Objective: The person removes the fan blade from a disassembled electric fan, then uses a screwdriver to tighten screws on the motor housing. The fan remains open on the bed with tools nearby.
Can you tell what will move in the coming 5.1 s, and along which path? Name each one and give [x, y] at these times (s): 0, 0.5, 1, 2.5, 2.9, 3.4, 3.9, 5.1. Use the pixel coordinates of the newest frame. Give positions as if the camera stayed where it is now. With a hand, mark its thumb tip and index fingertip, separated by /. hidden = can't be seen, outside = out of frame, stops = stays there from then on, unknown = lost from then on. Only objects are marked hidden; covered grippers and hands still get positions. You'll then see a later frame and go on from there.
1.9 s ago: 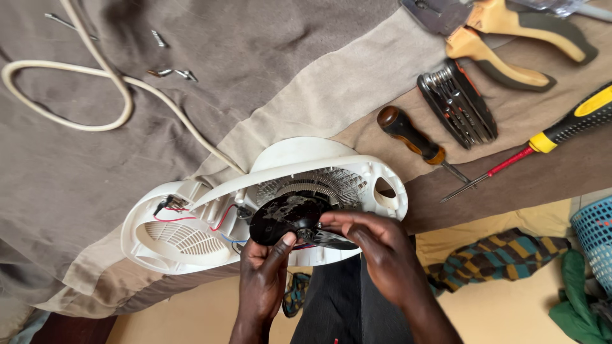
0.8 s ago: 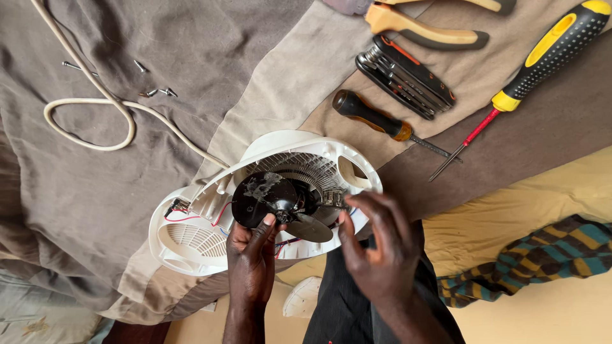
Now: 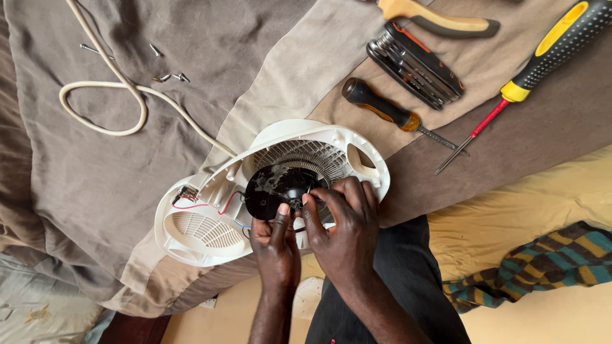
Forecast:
black fan blade assembly: [287, 196] [285, 197] [289, 194] [300, 191] [295, 199] [290, 205] stops
yellow and black screwdriver with red shaft: [518, 88] [518, 88] [518, 88] [495, 95] [488, 271] [310, 301] [308, 284] [304, 287]
left hand: [284, 208]/[278, 193] [287, 212]/[283, 195] [288, 207]/[284, 194] [287, 199]/[290, 189] [293, 204]/[288, 190] [296, 210]/[281, 197] stops
right hand: [307, 201]/[316, 197] [304, 197]/[314, 194] [311, 195]/[316, 200] [496, 81]/[540, 66] [477, 286]/[570, 334] [300, 315]/[312, 341] [298, 296]/[305, 312] [293, 294]/[295, 299]

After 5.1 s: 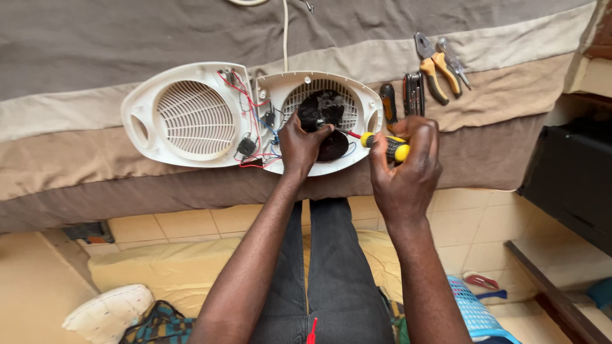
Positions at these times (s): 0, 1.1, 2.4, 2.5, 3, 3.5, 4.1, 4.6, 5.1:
black fan blade assembly: [324, 122] [321, 113] [317, 110] [318, 109] [320, 112] [310, 110] [320, 108] [327, 110] [320, 116]
yellow and black screwdriver with red shaft: [375, 142] [311, 145] [336, 148] [336, 142] [319, 140] [319, 147] [346, 146] [353, 151] [353, 157]
left hand: [332, 124]/[314, 109] [323, 121]/[316, 103] [319, 114]/[309, 100] [319, 114]/[310, 100] [321, 115]/[313, 102] [313, 114]/[307, 103] [323, 115]/[316, 101] [330, 117]/[320, 104] [317, 126]/[310, 109]
right hand: [379, 135]/[395, 129] [325, 165]/[340, 136] [328, 177]/[359, 159] [318, 166]/[353, 153] [300, 169]/[325, 147] [307, 180]/[330, 158] [320, 159]/[348, 157] [323, 189]/[331, 163] [337, 164]/[342, 160]

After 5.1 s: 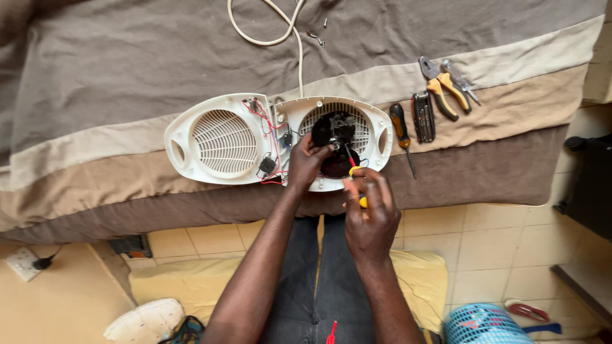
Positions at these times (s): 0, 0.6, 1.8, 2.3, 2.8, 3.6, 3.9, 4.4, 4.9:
yellow and black screwdriver with red shaft: [356, 173] [453, 142] [403, 134] stops
long silver screw: hidden hidden [384, 0] [386, 58] [389, 123] [354, 134] [346, 138] [351, 136] hidden
left hand: [333, 149]/[327, 134] [326, 155]/[313, 133] [300, 172]/[294, 157] [295, 162]/[295, 153] [322, 155]/[312, 143] [330, 155]/[323, 145] [329, 154]/[322, 145] [326, 151]/[318, 139] [325, 154]/[318, 137]
right hand: [347, 182]/[352, 178] [440, 162]/[443, 152] [352, 10]/[353, 12] [340, 15]/[351, 12] [362, 110]/[366, 105] [346, 143]/[348, 136] [336, 145]/[339, 142] [338, 138]/[341, 136] [332, 138]/[337, 140]

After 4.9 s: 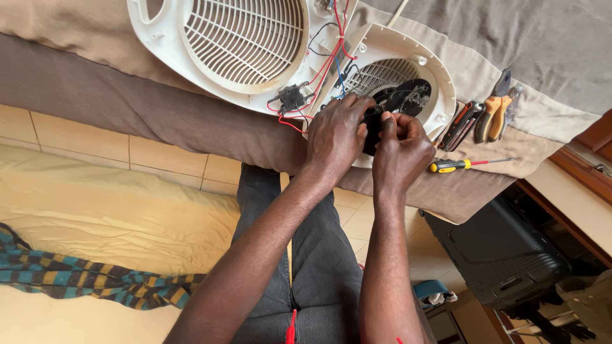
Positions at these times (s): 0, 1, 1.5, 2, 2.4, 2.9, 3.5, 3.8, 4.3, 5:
black fan blade assembly: [396, 107] [408, 109] [408, 109] [410, 107] [406, 108] [402, 118] [395, 117] [394, 118] [396, 116] [389, 112]
yellow and black screwdriver with red shaft: [468, 164] [468, 164] [468, 164] [468, 164] [468, 164] [483, 169] [471, 198] [463, 192] [458, 189] [427, 174]
left hand: [364, 128]/[371, 100] [377, 106]/[386, 98] [381, 107]/[379, 106] [385, 111]/[385, 108] [386, 116]/[388, 111] [385, 119]/[385, 116] [379, 117]/[378, 112] [378, 117]/[377, 112] [380, 116]/[378, 111] [377, 145]/[376, 118]
right hand: [389, 115]/[389, 119] [383, 120]/[384, 125] [390, 118]/[388, 123] [396, 115]/[394, 125] [412, 123]/[408, 133] [442, 170]/[462, 158] [488, 220]/[498, 219] [476, 215]/[489, 210] [469, 212]/[481, 205] [442, 192]/[464, 185]

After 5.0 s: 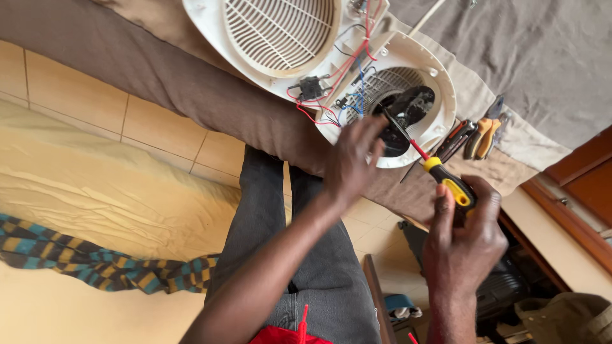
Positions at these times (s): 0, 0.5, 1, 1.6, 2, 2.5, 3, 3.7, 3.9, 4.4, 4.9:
yellow and black screwdriver with red shaft: [435, 168] [422, 174] [416, 171] [417, 169] [422, 179] [417, 171] [436, 174] [421, 174] [424, 168] [420, 178] [421, 169]
left hand: [386, 146]/[389, 120] [440, 198]/[434, 171] [449, 190]/[430, 177] [455, 186]/[445, 176] [446, 197]/[445, 183] [438, 189]/[435, 179] [461, 197]/[456, 183] [458, 202]/[453, 188] [458, 198]/[452, 179] [447, 210]/[450, 190] [451, 196]/[445, 179]
right hand: [445, 187]/[464, 183] [440, 191]/[449, 203] [426, 196]/[450, 204] [429, 205]/[455, 190] [432, 212]/[454, 203] [420, 217]/[437, 201] [443, 207]/[465, 196] [450, 201]/[464, 207] [441, 214]/[462, 202] [437, 211]/[455, 201] [440, 197]/[455, 208]

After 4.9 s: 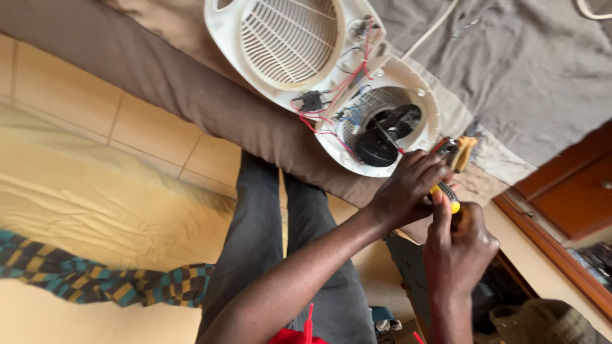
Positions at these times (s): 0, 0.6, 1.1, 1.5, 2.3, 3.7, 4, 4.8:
yellow and black screwdriver with red shaft: [422, 173] [417, 176] [419, 178] [420, 181] [421, 185] [429, 178] [427, 178] [431, 176]
left hand: [446, 198]/[442, 182] [448, 196]/[438, 187] [447, 196]/[439, 187] [452, 198]/[442, 192] [445, 205]/[441, 200] [442, 197]/[444, 190] [445, 196]/[448, 186] [377, 158]/[366, 130]
right hand: [439, 198]/[451, 208] [431, 205]/[453, 206] [433, 208]/[460, 201] [434, 208]/[450, 222] [444, 219]/[458, 207] [446, 214]/[466, 207] [458, 210]/[466, 203] [429, 184]/[447, 174]

